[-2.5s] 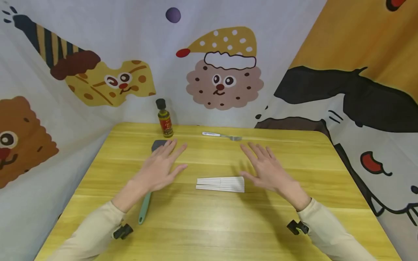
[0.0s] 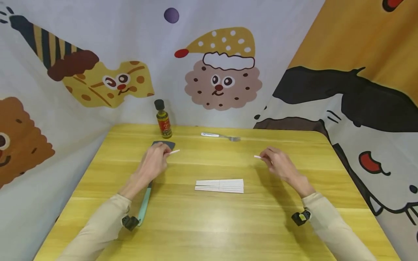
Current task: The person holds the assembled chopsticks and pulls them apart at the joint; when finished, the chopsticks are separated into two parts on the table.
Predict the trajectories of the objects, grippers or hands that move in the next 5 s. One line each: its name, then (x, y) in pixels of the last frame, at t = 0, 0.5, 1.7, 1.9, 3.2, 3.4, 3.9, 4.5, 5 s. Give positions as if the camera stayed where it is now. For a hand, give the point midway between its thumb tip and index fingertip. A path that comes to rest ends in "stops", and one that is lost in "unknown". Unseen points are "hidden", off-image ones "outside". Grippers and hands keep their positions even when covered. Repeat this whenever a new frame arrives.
white chopstick tip half: (171, 153) (186, 145) (198, 143) stops
white chopstick handle half: (262, 158) (250, 148) (242, 146) stops
left hand: (170, 156) (185, 145) (198, 143) (198, 143) (211, 178) (212, 180) (213, 180) (213, 179) (210, 174)
right hand: (261, 159) (251, 148) (243, 146) (242, 146) (227, 178) (228, 179) (227, 178) (228, 175) (228, 173)

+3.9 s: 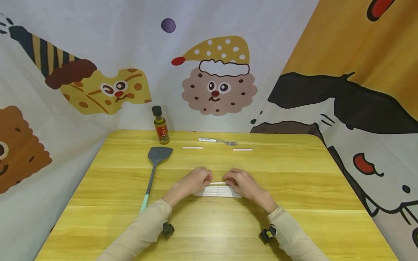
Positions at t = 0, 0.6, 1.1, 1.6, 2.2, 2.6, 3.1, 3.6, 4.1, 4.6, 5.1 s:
white chopstick tip half: (208, 183) (207, 181) (207, 178) (205, 176) (207, 171) (192, 165) (170, 157) (184, 154) (191, 153) stops
white chopstick handle half: (227, 183) (227, 178) (228, 176) (226, 174) (229, 171) (245, 168) (264, 163) (253, 159) (244, 155) (240, 153) (240, 153)
left hand: (211, 184) (211, 183) (208, 178) (201, 177) (206, 172) unknown
right hand: (225, 182) (226, 179) (226, 177) (226, 174) (230, 170) unknown

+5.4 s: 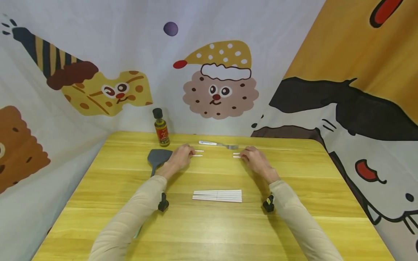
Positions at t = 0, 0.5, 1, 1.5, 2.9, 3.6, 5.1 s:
white chopstick tip half: (205, 191) (205, 191) (205, 191) (205, 191) (208, 188) (204, 186) (144, 165)
white chopstick handle half: (230, 191) (230, 191) (230, 191) (230, 191) (225, 186) (223, 184) (279, 168)
left hand: (194, 156) (194, 154) (200, 168) (209, 186) (210, 190) (205, 186) (147, 167)
right hand: (242, 157) (235, 158) (227, 175) (224, 190) (223, 187) (221, 184) (279, 169)

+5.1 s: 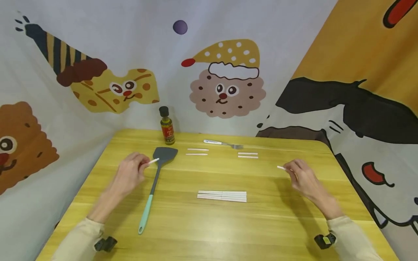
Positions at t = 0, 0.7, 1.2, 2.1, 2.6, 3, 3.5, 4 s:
white chopstick tip half: (150, 162) (188, 157) (192, 157) (197, 159) stops
white chopstick handle half: (285, 169) (259, 164) (250, 161) stops
left hand: (153, 164) (188, 157) (192, 157) (196, 160) (198, 158) (202, 163) (212, 180) (217, 190)
right hand: (284, 170) (259, 163) (250, 161) (245, 160) (247, 160) (239, 166) (227, 184) (227, 189)

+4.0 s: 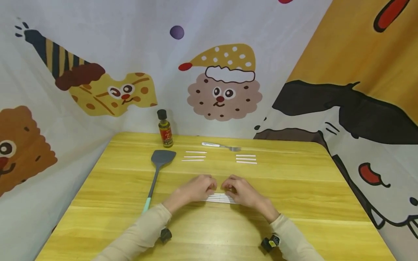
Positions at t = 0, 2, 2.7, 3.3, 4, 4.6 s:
white chopstick tip half: (212, 194) (176, 163) (185, 160) (191, 163) (193, 164) (195, 164)
white chopstick handle half: (227, 194) hidden (251, 166) (245, 166) stops
left hand: (215, 192) (177, 166) (186, 160) (192, 164) (194, 165) (196, 164)

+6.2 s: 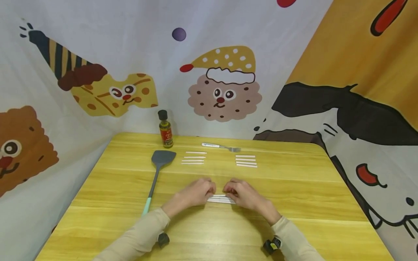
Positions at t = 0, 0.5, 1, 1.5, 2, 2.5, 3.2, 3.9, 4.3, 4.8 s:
white chopstick tip half: (212, 195) (210, 192) (208, 189) (207, 187) (208, 187) (198, 179) (185, 168) (191, 168) stops
white chopstick handle half: (227, 195) (230, 191) (227, 187) (227, 186) (228, 188) (266, 179) (250, 171) (245, 168) stops
right hand: (226, 195) (225, 192) (224, 187) (225, 187) (226, 187) (264, 178) (249, 170) (244, 169) stops

